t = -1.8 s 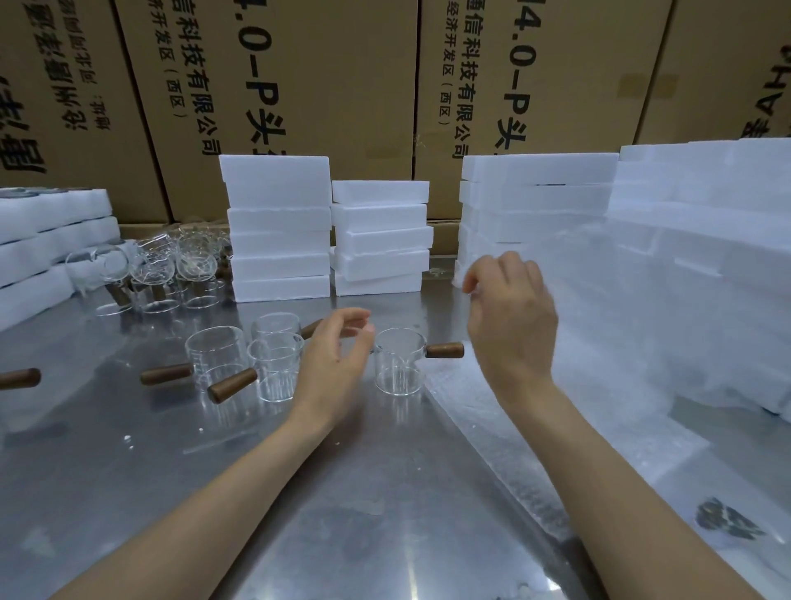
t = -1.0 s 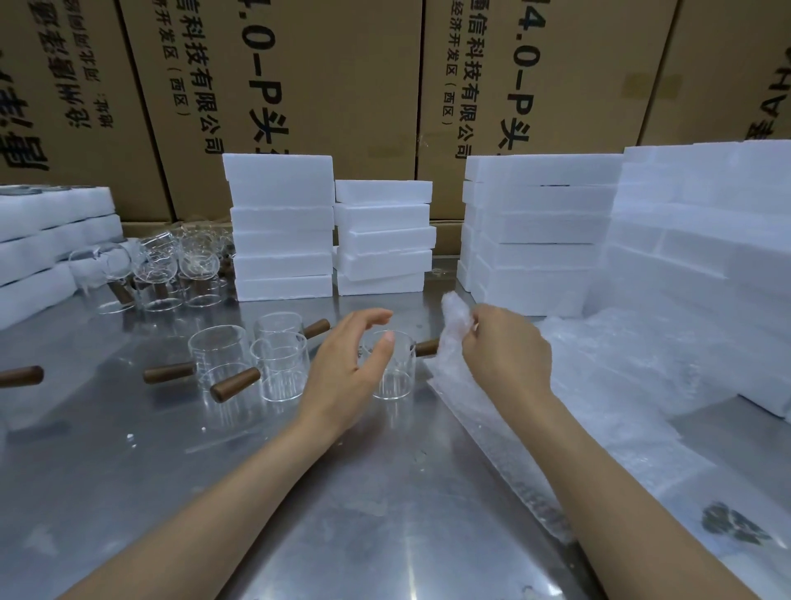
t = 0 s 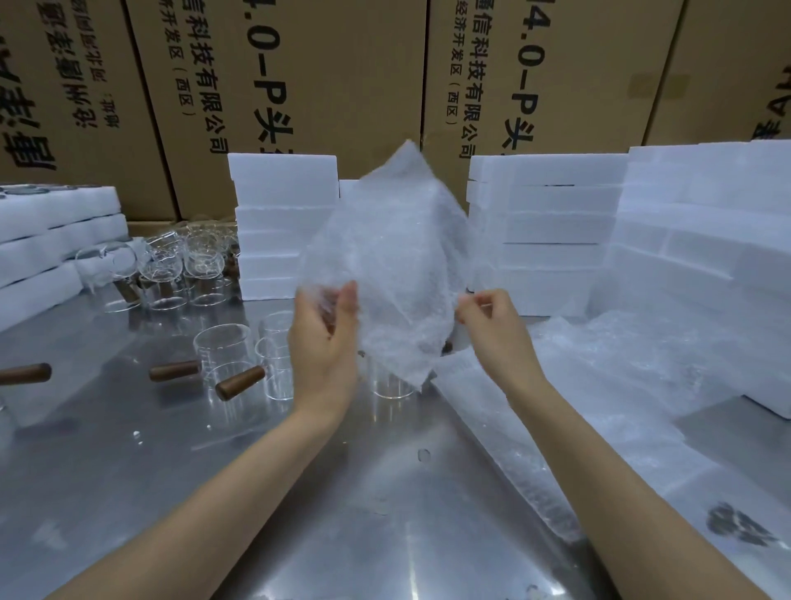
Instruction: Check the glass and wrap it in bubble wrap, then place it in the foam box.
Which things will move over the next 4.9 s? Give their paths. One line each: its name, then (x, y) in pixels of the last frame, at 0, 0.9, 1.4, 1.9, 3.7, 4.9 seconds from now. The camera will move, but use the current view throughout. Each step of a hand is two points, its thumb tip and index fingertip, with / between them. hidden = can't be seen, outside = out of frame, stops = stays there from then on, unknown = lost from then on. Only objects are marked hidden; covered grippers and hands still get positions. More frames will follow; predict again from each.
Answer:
glass cup with wooden handle: (393, 376) (464, 318) (493, 295) (444, 303) hidden hidden
bubble wrap sheet: (393, 266) (400, 303) (417, 345) (403, 354) (445, 326) hidden
left hand: (355, 280)/(352, 301) (385, 351)/(386, 300) (424, 374)/(395, 367) (416, 367)/(411, 387) (411, 332)/(411, 336) (379, 304)/(397, 314)
right hand: (462, 287)/(463, 301) (516, 291)/(506, 303) (555, 283)/(537, 289) (498, 262)/(494, 283) unknown

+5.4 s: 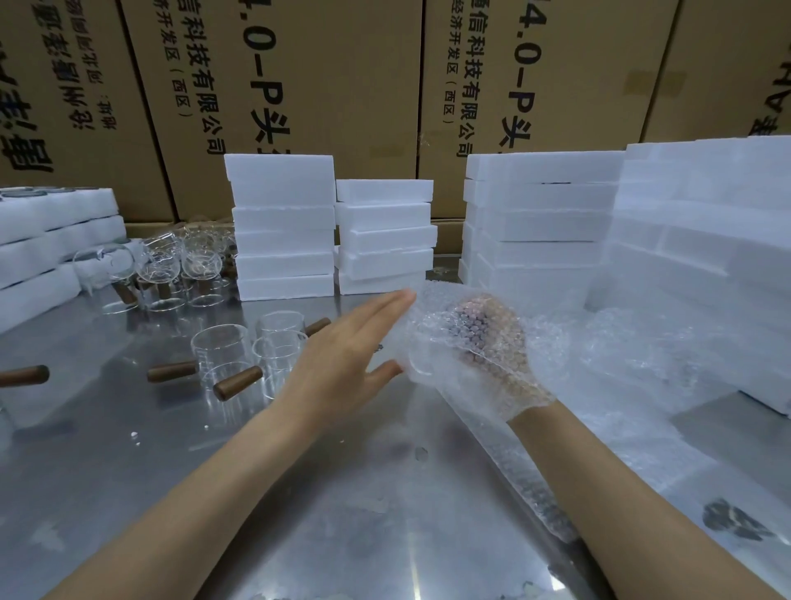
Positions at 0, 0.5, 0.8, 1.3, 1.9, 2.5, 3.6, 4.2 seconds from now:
glass cup with wooden handle: hidden (399, 336) (373, 325) (392, 348) (410, 371) (398, 376) (399, 375) (408, 369)
bubble wrap sheet: (470, 344) (430, 334) (398, 291) (402, 292) (431, 317) (385, 324) (398, 357) (410, 366)
left hand: (402, 368)/(408, 294) (426, 363)/(396, 298) (391, 317)/(375, 316) (396, 340)/(397, 321) (414, 380)/(425, 337) (421, 360)/(417, 328) (384, 333)/(386, 325) (425, 380)/(383, 388)

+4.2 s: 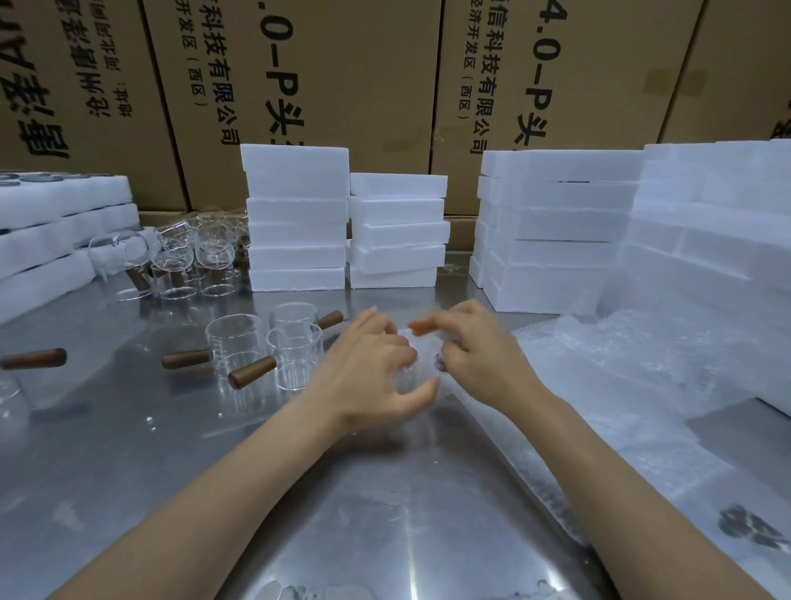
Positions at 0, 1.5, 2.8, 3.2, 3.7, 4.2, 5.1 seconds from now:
glass cup with wooden handle: (420, 365) (407, 380) hidden (414, 375) stops
bubble wrap sheet: (420, 361) (410, 383) (424, 379) stops
white foam box lid: (295, 161) (295, 161) (299, 149) (354, 123) (430, 288) (438, 293) (404, 255)
white foam box base: (298, 186) (298, 186) (297, 171) (345, 144) (434, 295) (443, 286) (443, 286)
left hand: (440, 376)/(396, 382) (388, 298)/(388, 322) (245, 128)/(266, 151) (283, 109)/(312, 124) (391, 279)/(390, 304) (389, 324)/(365, 300) (376, 276)/(376, 278)
right hand: (447, 341)/(406, 321) (433, 370)/(386, 362) (350, 181)/(336, 173) (424, 195)/(412, 145) (492, 352)/(478, 307) (507, 317)/(509, 306) (451, 366)/(443, 360)

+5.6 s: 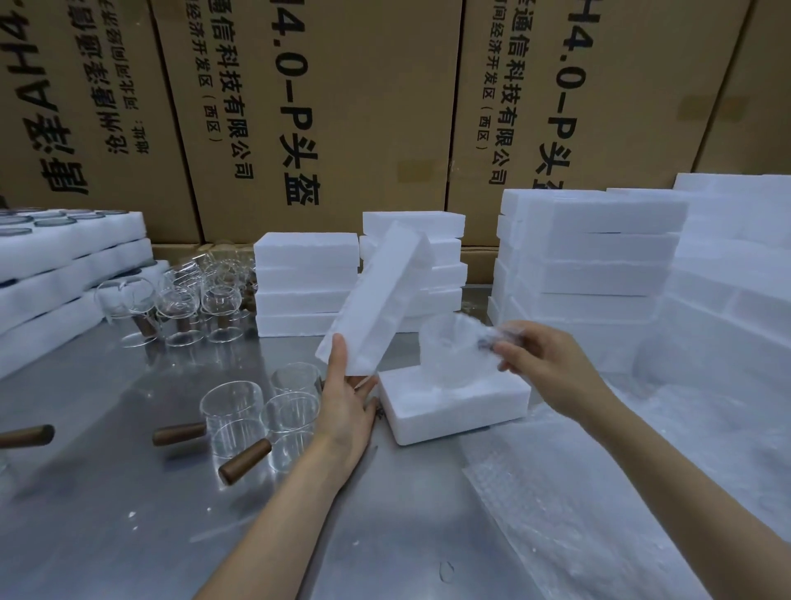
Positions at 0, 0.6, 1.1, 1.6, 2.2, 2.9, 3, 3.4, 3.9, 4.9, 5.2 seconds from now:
glass cup with wooden handle: (454, 351) (423, 384) (430, 389) hidden hidden hidden hidden hidden hidden hidden hidden
bubble wrap sheet: (457, 351) (427, 384) (435, 389) hidden hidden hidden hidden hidden hidden hidden hidden
white foam box lid: (376, 298) (412, 308) (441, 322) (457, 358) (455, 373) (458, 376) (457, 375) (462, 373) (478, 361) (602, 357) (608, 354)
white foam box base: (455, 408) (455, 408) (455, 408) (455, 408) (455, 408) (465, 436) (464, 435) (485, 426) (493, 409) (605, 406) (610, 402)
left hand: (344, 337)/(374, 337) (380, 336)/(378, 341) (405, 355)/(386, 342) (428, 401)/(398, 337) (397, 357)/(397, 345) (397, 365)/(390, 354) (394, 359)/(390, 350) (461, 411)/(389, 333) (466, 403)/(423, 345) (574, 386)/(535, 356) (579, 387)/(528, 350)
right hand: (491, 342)/(482, 340) (457, 374)/(449, 365) (521, 338)/(515, 317) (538, 336)/(520, 350) (515, 362)/(520, 379) (520, 362)/(513, 360) (518, 359)/(510, 359) (558, 363)/(574, 350) (621, 423)/(638, 400) (683, 368)/(700, 382) (686, 353)/(705, 383)

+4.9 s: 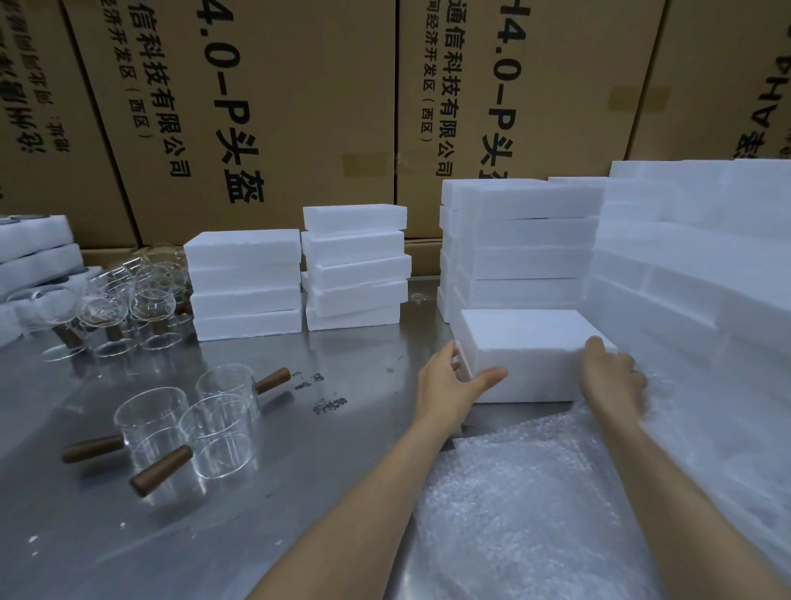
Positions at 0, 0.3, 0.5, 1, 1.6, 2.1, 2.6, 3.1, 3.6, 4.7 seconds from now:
white foam box base: (531, 385) (538, 381) (541, 379) (512, 378) (579, 382) (536, 388) stops
glass cup with wooden handle: (218, 435) (218, 435) (218, 435) (218, 435) (218, 435) (250, 423) (290, 409) (394, 382) (332, 412) (342, 419)
left hand: (504, 368)/(471, 342) (510, 368)/(466, 336) (517, 373)/(467, 333) (467, 356)/(430, 340) (355, 465)/(356, 432) (261, 438)/(243, 388) (327, 433)/(313, 370) (384, 434)/(325, 348) (371, 438)/(326, 377) (372, 446)/(351, 371)
right hand: (602, 344)/(620, 356) (605, 329)/(626, 357) (605, 328)/(624, 359) (550, 314)/(609, 307) (490, 366)/(507, 328) (421, 362)/(443, 324) (357, 375)/(348, 385) (418, 354)/(379, 375) (359, 371)/(344, 380) (385, 372)/(388, 440)

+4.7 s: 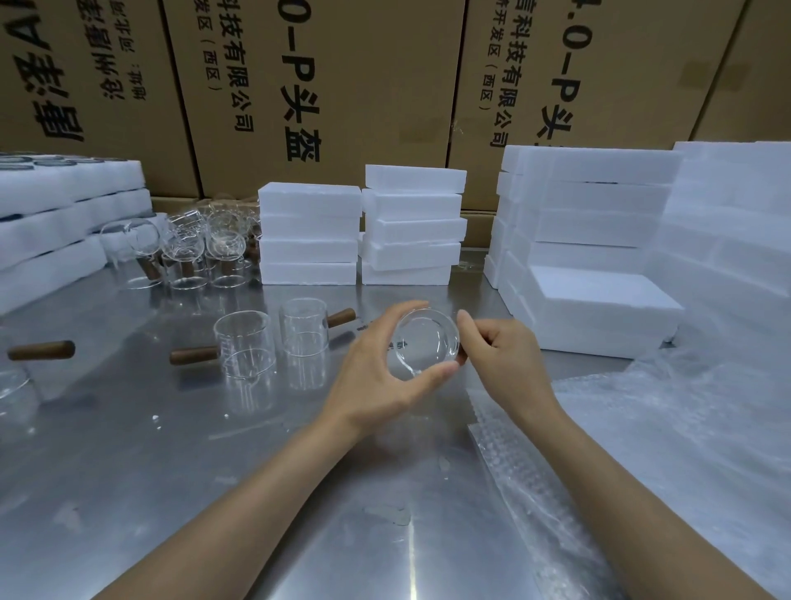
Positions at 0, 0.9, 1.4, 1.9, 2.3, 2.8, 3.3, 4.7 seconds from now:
left hand: (456, 366)/(433, 302) (413, 313)/(429, 299) (452, 361)/(432, 312) (455, 336)/(426, 320) (447, 337)/(432, 321) (392, 294)/(421, 291) (460, 353)/(432, 297) (458, 346)/(428, 278)
right hand: (461, 309)/(464, 367) (466, 318)/(460, 367) (465, 318)/(458, 375) (455, 320)/(448, 378) (459, 310)/(456, 351) (452, 347)/(456, 375) (459, 349)/(462, 373) (462, 338)/(463, 374)

